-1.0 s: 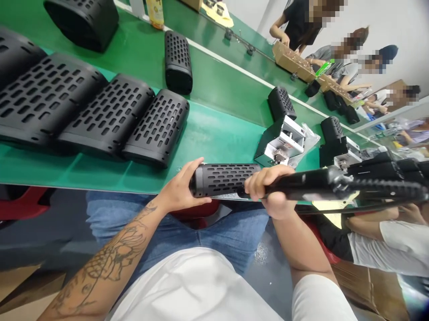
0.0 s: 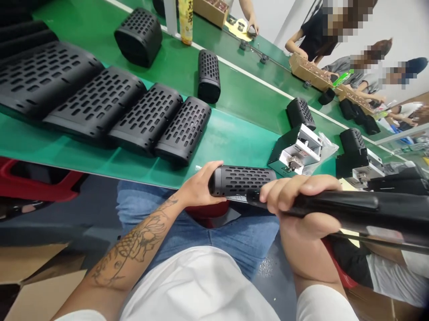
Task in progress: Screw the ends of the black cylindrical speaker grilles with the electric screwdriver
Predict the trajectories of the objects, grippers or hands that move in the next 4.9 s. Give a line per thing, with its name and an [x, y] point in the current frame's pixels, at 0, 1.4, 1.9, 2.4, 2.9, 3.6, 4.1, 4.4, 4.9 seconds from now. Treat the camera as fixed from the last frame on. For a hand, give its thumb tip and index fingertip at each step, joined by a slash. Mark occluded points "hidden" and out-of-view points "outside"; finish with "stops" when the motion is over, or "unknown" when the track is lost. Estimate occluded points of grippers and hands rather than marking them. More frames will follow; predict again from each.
black electric screwdriver: [349, 210] [382, 178] [340, 153] [393, 180] [340, 156] [393, 169] [342, 182] [370, 204] [402, 230]
black cylindrical speaker with slotted grille: [243, 181] [234, 182] [237, 182] [240, 177] [243, 179] [277, 94] [281, 105] stops
black cylindrical speaker with slotted grille: [208, 76] [208, 76] [208, 76] [208, 76] [208, 76] [208, 76] [270, 62] [315, 59] [249, 179]
left hand: [224, 198]/[223, 162] [229, 218]/[211, 190] [243, 202]/[253, 174] [239, 192]/[252, 166] [240, 196]/[249, 163] [277, 106]/[265, 82] [248, 98]/[232, 68] [251, 104]/[244, 77] [224, 190]/[251, 172]
right hand: [334, 229]/[303, 201] [356, 169]/[332, 158] [328, 141]/[323, 148] [393, 172]/[367, 169] [329, 142]/[327, 149] [381, 157]/[368, 160] [335, 177]/[335, 175] [360, 199]/[360, 193] [379, 224]/[363, 212]

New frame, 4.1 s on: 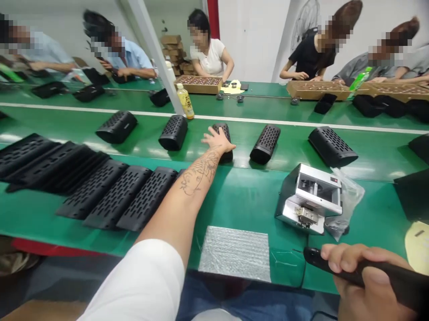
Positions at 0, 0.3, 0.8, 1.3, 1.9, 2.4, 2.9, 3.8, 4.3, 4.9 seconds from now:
black electric screwdriver: [382, 278] outside hidden outside outside [376, 222] outside outside [287, 311] [355, 239]
black cylindrical speaker with slotted grille: [223, 143] [231, 151] [242, 242] [246, 244] [247, 246] [243, 243] [243, 242] [242, 243] [241, 243] [247, 244]
left hand: [242, 147]/[222, 127] [236, 162]/[228, 137] [220, 267]/[251, 236] [221, 267]/[253, 238] [222, 270]/[253, 239] [224, 263]/[233, 229] [222, 267]/[213, 222] [223, 270]/[217, 222] [222, 267]/[214, 222] [227, 270]/[215, 222]
right hand: [364, 266]/[365, 259] outside outside outside/[317, 313] outside/[295, 318] [346, 206]/[350, 206] outside/[354, 279] outside/[245, 298] [244, 316]/[260, 275] [329, 222]/[333, 220]

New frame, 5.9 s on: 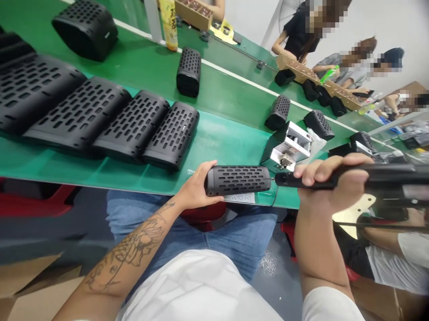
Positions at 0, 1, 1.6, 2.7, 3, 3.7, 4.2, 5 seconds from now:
black electric screwdriver: [359, 177] [255, 186] [309, 185] [365, 188] [336, 185] [320, 185] [332, 176] [350, 182]
left hand: [222, 199]/[218, 162] [225, 200]/[221, 161] [230, 207]/[204, 179] [235, 194]/[244, 164] [236, 194]/[244, 164] [236, 194]/[244, 165] [236, 194]/[244, 163] [218, 196]/[213, 161]
right hand: [358, 171]/[345, 163] [210, 201]/[231, 191] [301, 194]/[283, 178] [345, 187]/[332, 181] [315, 181]/[311, 178] [289, 191]/[294, 187] [313, 176]/[307, 173] [351, 182]/[323, 169]

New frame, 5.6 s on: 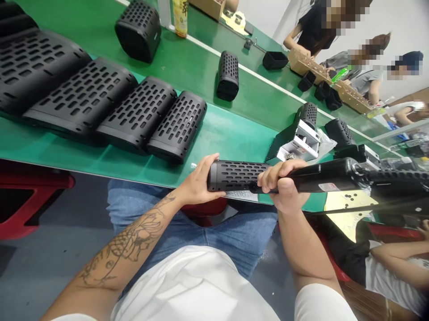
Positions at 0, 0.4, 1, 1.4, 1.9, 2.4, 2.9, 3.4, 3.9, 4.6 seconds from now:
black electric screwdriver: [310, 177] [305, 183] [346, 145] [347, 156] [344, 157] [408, 207] [402, 288] [337, 296] [310, 288] [343, 241]
left hand: [223, 194]/[219, 154] [223, 194]/[219, 154] [219, 191]/[217, 156] [220, 193]/[219, 156] [221, 193]/[219, 155] [249, 200]/[253, 184] [258, 197]/[251, 196] [244, 199]/[238, 197] [238, 196]/[234, 205] [221, 210]/[209, 192]
right hand: [281, 180]/[282, 179] [268, 188]/[275, 184] [337, 127]/[331, 139] [339, 139]/[334, 146] [337, 140]/[333, 147] [414, 200]/[385, 188] outside/[404, 290] outside outside [330, 253]/[311, 215]

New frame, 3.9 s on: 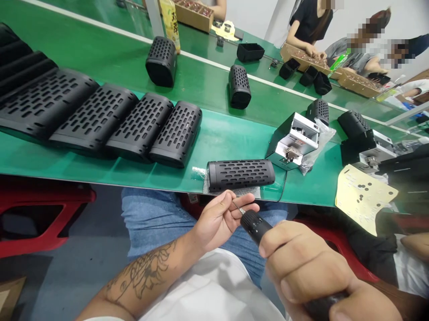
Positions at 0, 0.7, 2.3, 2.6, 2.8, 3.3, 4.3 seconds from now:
black electric screwdriver: [302, 272] [315, 218] hidden [360, 153] [349, 152] [369, 158] [372, 162]
black cylindrical speaker with slotted grille: [241, 175] [241, 175] [234, 171] [236, 103] [230, 74] [239, 81] [239, 81]
black cylindrical speaker with slotted grille: [240, 86] [240, 86] [240, 86] [240, 86] [240, 86] [261, 80] [241, 174]
left hand: [234, 192]/[232, 201] [221, 208]/[209, 191] [222, 196]/[220, 168] [238, 133]/[209, 118] [235, 95]/[214, 84] [265, 106]/[247, 92] [215, 195]/[215, 159]
right hand: outside [301, 230]/[291, 199] unknown

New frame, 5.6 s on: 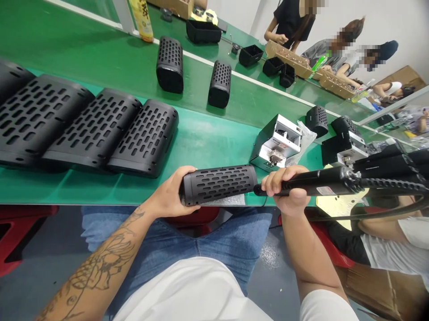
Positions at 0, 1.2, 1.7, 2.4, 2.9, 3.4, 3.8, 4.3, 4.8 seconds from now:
black electric screwdriver: [310, 183] [320, 148] [299, 203] [270, 194] [323, 136] [333, 157] [237, 215] [214, 209] [219, 201]
left hand: [195, 205]/[195, 170] [198, 203]/[195, 168] [200, 204]/[197, 169] [200, 205]/[198, 170] [198, 203]/[195, 169] [199, 203]/[196, 168] [203, 207]/[199, 169] stops
right hand: [304, 193]/[288, 181] [324, 137]/[311, 142] [295, 221]/[269, 186] [241, 209]/[246, 193] [313, 124]/[310, 131] [319, 142]/[319, 145] [202, 229]/[215, 190] [173, 224]/[196, 205] [169, 232]/[198, 202]

